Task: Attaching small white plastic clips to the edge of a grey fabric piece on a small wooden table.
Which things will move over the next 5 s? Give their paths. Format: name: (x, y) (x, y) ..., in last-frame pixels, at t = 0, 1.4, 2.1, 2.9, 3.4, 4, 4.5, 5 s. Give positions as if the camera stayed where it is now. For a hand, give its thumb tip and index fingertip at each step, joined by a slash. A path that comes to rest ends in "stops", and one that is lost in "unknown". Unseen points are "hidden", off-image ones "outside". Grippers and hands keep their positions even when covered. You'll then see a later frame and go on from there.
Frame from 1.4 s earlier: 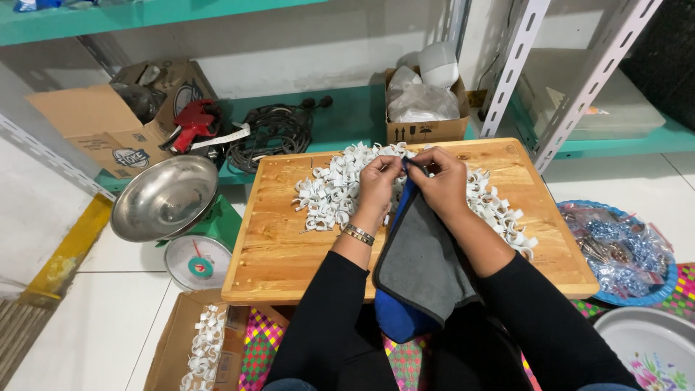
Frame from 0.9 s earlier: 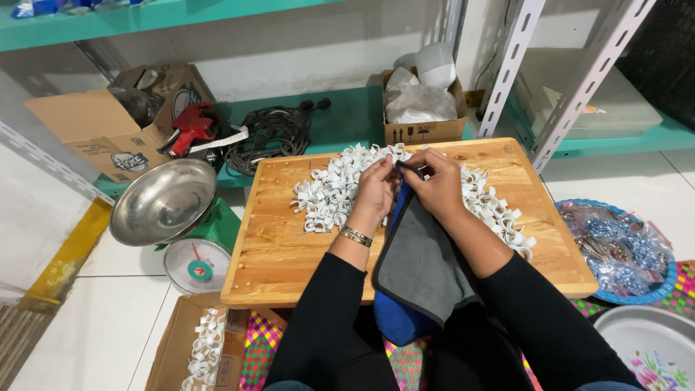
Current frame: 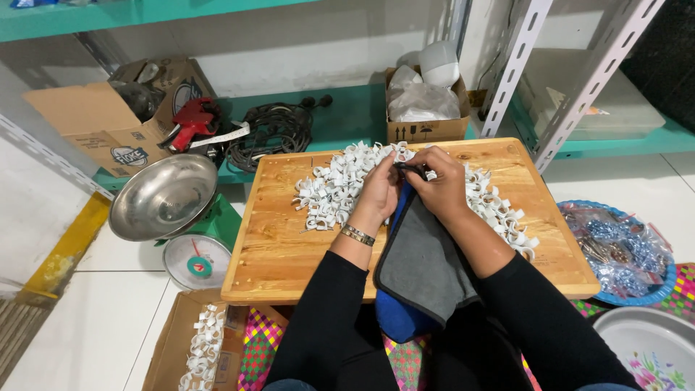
right hand: (404, 165)/(406, 162) (416, 158)/(421, 153) (406, 162)/(412, 159) (408, 159)/(414, 159) (409, 159)/(416, 158) (400, 166)/(406, 165) (406, 160)/(412, 160) (405, 162)/(407, 151)

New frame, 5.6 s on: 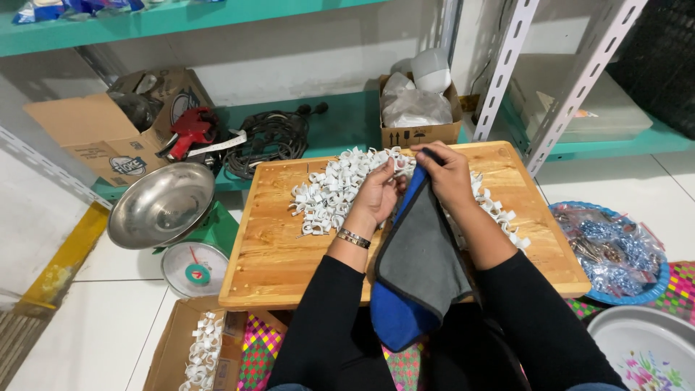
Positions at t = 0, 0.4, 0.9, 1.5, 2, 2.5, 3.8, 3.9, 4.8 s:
left hand: (394, 157)/(401, 164) (395, 158)/(396, 159) (410, 168)/(405, 167) (406, 170)/(405, 164) (395, 166)/(393, 161) (404, 174)/(405, 167) (406, 168)/(406, 165) (397, 165)/(399, 165) (397, 164)/(402, 163)
right hand: (414, 153)/(411, 146) (403, 166)/(406, 155) (408, 162)/(416, 146) (405, 162)/(409, 154) (399, 171)/(402, 163) (407, 162)/(411, 155) (410, 158)/(415, 153) (404, 164)/(410, 159) (397, 171)/(401, 165)

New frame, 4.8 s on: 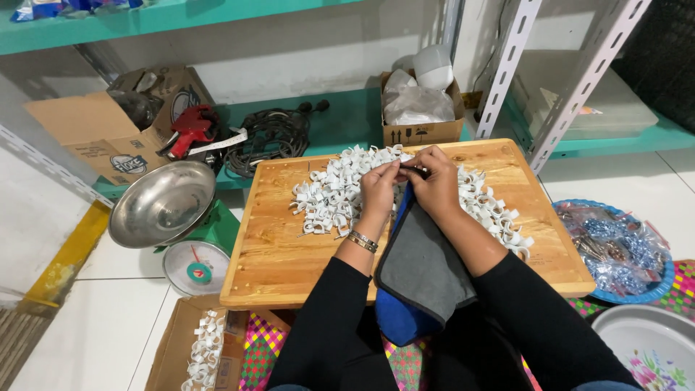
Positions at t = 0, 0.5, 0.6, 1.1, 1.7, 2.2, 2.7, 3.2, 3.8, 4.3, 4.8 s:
grey and blue cloth: (419, 262) (419, 263) (419, 262) (420, 259) (420, 265) (421, 258) (359, 305) (278, 363) (284, 370) (363, 329) (426, 286)
small white plastic clip: (401, 162) (399, 161) (402, 161) (405, 164) (399, 161) (400, 170) (315, 250) (196, 351) hidden hidden hidden
left hand: (399, 162)/(405, 161) (396, 160)/(403, 163) (399, 160)/(405, 165) (403, 163)/(406, 167) (397, 158)/(406, 168) (399, 167)/(396, 168) (319, 255)/(315, 254) (199, 354)/(200, 353) (221, 341)/(222, 331) (335, 271)/(336, 263) (396, 222)/(393, 220)
right hand: (399, 169)/(404, 163) (399, 168)/(403, 161) (405, 163)/(409, 154) (407, 161)/(412, 152) (398, 170)/(401, 161) (401, 165)/(403, 156) (323, 252)/(320, 243) (209, 336)/(201, 336) (229, 327)/(219, 332) (354, 255)/(340, 253) (408, 188)/(403, 195)

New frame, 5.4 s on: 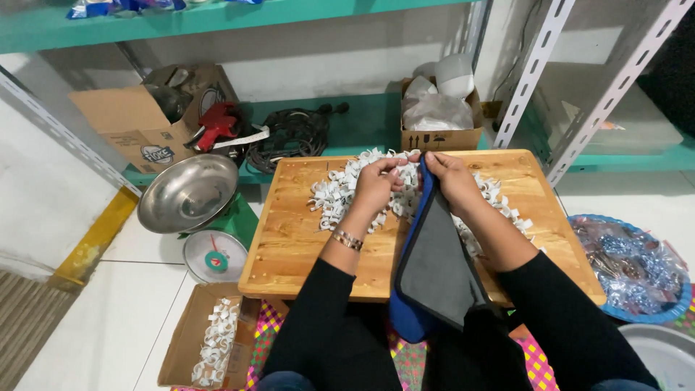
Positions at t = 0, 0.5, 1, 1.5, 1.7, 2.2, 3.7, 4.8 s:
small white plastic clip: (410, 159) (422, 164) (425, 174) (429, 175) (428, 174) (425, 171) (426, 175) (421, 170)
left hand: (396, 170)/(403, 162) (424, 167)/(423, 164) (426, 176)/(419, 171) (431, 178)/(422, 170) (431, 177)/(424, 166) (427, 174)/(424, 162) (431, 178)/(427, 178) (428, 178)/(425, 177)
right hand: (423, 151)/(414, 158) (440, 149)/(425, 149) (426, 161)/(417, 167) (431, 160)/(425, 166) (430, 159)/(426, 164) (431, 161)/(426, 158) (426, 164)/(429, 162) (419, 167)/(422, 162)

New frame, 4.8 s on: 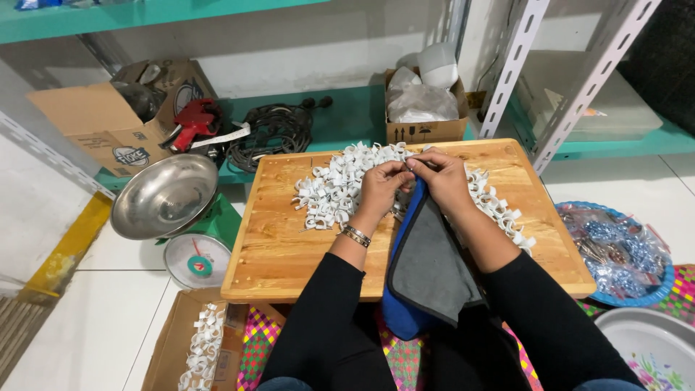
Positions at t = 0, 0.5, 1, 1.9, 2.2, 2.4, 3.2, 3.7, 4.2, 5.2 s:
left hand: (415, 171)/(411, 170) (415, 171)/(412, 169) (414, 171)/(412, 169) (406, 166)/(403, 163) (405, 162)/(404, 160) (412, 167)/(410, 164) (403, 164)/(400, 156) (409, 168)/(406, 160) (407, 170)/(409, 155) (407, 178)/(408, 151)
right hand: (405, 160)/(408, 155) (413, 156)/(413, 155) (412, 155)/(410, 159) (414, 154)/(413, 155) (420, 148)/(422, 146) (412, 156)/(412, 149) (406, 167)/(409, 158) (410, 164)/(412, 153) (413, 162)/(415, 151) (412, 163)/(411, 160)

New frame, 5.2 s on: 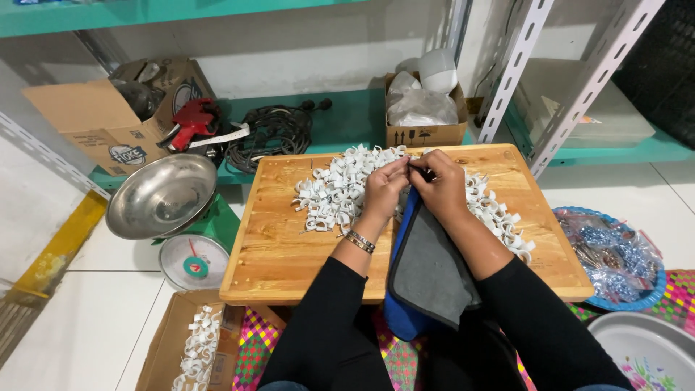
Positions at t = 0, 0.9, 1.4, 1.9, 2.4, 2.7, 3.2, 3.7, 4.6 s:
left hand: (407, 180)/(407, 154) (397, 173)/(400, 152) (403, 178)/(407, 159) (401, 172)/(403, 154) (399, 172)/(402, 154) (397, 172)/(400, 154) (407, 164)/(403, 159) (396, 158)/(398, 161) (389, 158)/(392, 163)
right hand: (411, 166)/(410, 163) (407, 168)/(409, 164) (412, 164)/(413, 157) (409, 165)/(413, 157) (407, 168)/(411, 159) (406, 170)/(409, 161) (421, 160)/(422, 151) (417, 163)/(420, 152) (422, 156)/(417, 149)

